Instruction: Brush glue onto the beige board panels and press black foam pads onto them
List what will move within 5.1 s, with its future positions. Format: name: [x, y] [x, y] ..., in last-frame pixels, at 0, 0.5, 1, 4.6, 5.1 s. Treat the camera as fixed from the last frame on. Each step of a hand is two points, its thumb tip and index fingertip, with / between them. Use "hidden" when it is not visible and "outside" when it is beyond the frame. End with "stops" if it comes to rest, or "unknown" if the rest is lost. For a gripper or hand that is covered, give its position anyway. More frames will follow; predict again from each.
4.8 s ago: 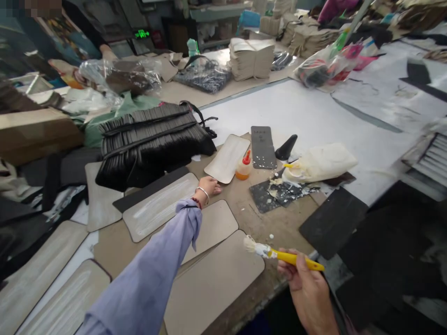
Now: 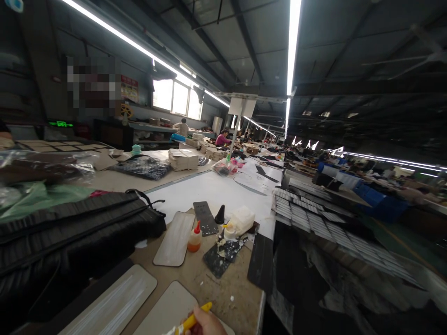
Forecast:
beige board panel: [170, 313] outside outside hidden hidden

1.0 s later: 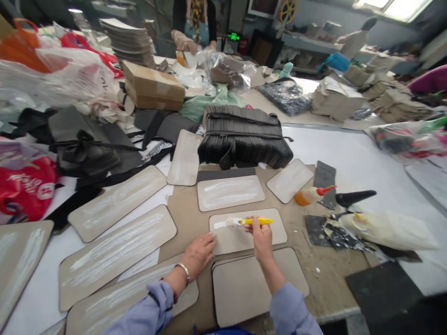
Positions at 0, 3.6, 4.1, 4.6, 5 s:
yellow-handled glue brush: [250, 221] hidden hidden [279, 235] [281, 236]

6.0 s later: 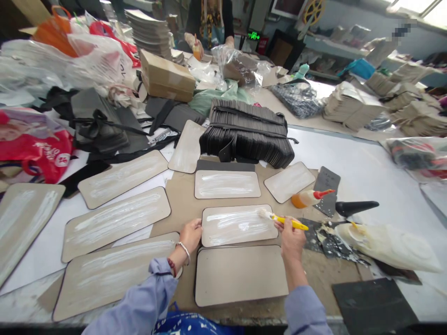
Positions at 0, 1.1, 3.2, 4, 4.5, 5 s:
yellow-handled glue brush: [283, 221] [250, 220] hidden [278, 252] [241, 270] [236, 284]
beige board panel: [240, 225] [230, 227] hidden hidden outside hidden
right hand: [291, 217]/[290, 219] [247, 216]/[248, 216] unknown

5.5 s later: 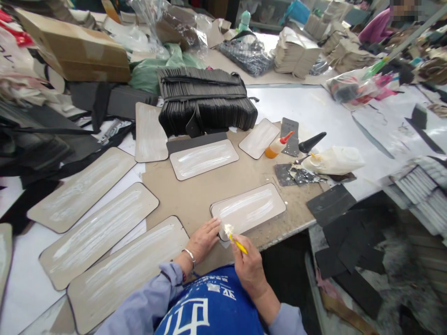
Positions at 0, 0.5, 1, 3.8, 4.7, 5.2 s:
yellow-handled glue brush: [236, 241] [260, 220] [301, 203] hidden [252, 222] [271, 215]
beige board panel: [249, 210] [248, 213] [251, 211] hidden [268, 203] [271, 203]
right hand: [237, 243]/[234, 235] [264, 216]/[261, 216] [303, 203]/[299, 201] unknown

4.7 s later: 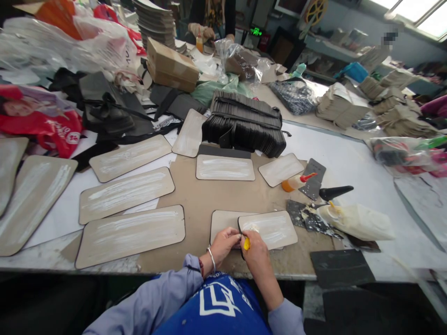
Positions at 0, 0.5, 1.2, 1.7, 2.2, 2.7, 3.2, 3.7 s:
yellow-handled glue brush: [247, 242] [267, 243] [259, 248] [257, 231] [253, 242] [288, 250] hidden hidden
beige board panel: [268, 230] [272, 232] [266, 234] [266, 232] [263, 233] [261, 236] [235, 220] [263, 231]
left hand: [244, 237]/[240, 236] [239, 237]/[238, 236] [231, 223]/[240, 232] [236, 241]/[237, 233] [231, 241]/[232, 236] [227, 240]/[231, 234] [221, 242]/[227, 236] [232, 240]/[235, 233]
right hand: [246, 238]/[241, 235] [263, 237]/[260, 239] [254, 243]/[249, 240] [263, 225]/[254, 226] [262, 233]/[254, 237] [294, 242]/[285, 245] unknown

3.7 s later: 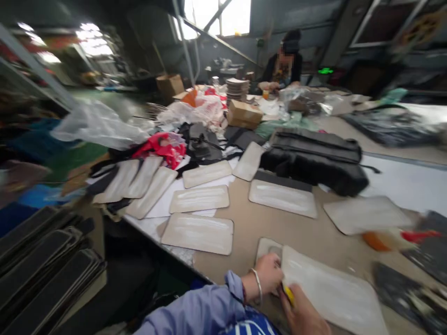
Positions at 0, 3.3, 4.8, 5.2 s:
yellow-handled glue brush: hidden [284, 239] outside outside
beige board panel: [332, 291] [282, 229] stops

